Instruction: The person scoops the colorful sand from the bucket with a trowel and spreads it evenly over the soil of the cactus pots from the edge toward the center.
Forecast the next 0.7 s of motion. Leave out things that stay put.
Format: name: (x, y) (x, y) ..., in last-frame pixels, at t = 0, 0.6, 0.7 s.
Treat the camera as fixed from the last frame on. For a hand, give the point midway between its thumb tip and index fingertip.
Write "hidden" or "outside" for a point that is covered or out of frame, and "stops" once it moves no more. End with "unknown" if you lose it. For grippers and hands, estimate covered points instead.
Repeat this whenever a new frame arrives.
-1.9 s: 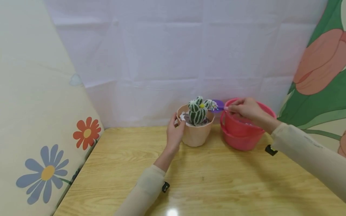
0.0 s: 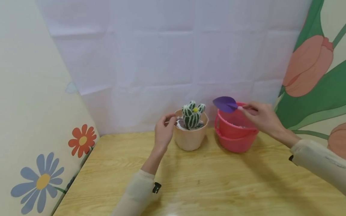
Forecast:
purple trowel with pink handle: (234, 106) (247, 111) (248, 111)
left hand: (164, 116) (185, 121) (189, 123)
right hand: (228, 110) (242, 116) (243, 116)

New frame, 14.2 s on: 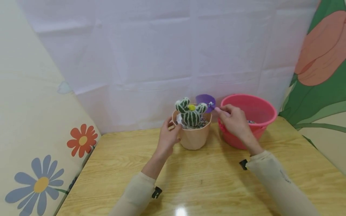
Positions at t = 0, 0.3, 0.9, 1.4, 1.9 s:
purple trowel with pink handle: (213, 107) (216, 103) (220, 101) (224, 100) (230, 98)
left hand: (166, 119) (168, 119) (172, 122) (170, 118) (176, 118)
right hand: (205, 109) (208, 107) (211, 106) (216, 104) (221, 102)

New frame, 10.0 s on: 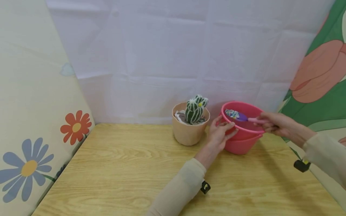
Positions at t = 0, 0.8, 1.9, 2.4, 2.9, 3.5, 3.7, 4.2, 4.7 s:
purple trowel with pink handle: hidden (253, 118) (255, 120) (251, 120) (243, 122) (229, 123) (222, 125) (208, 126) (198, 126)

